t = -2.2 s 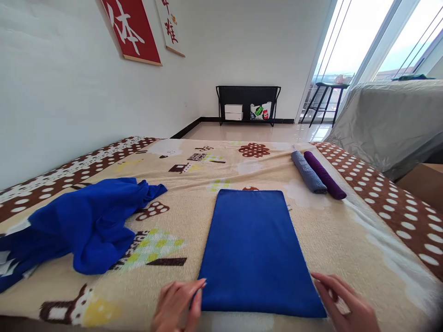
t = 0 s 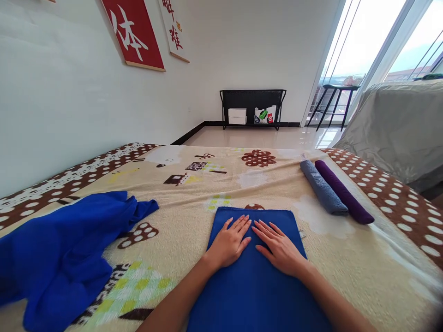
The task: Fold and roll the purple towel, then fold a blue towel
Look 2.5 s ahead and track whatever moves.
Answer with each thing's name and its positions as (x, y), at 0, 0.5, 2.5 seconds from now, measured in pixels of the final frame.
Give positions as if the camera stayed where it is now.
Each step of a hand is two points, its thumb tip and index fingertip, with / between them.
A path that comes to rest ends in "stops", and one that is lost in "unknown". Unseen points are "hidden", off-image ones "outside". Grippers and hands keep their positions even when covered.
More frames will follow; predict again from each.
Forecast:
left hand: (250, 239)/(254, 221) (226, 224)/(227, 209) outside/(260, 319)
right hand: (260, 243)/(254, 224) (280, 230)/(284, 213) outside/(259, 331)

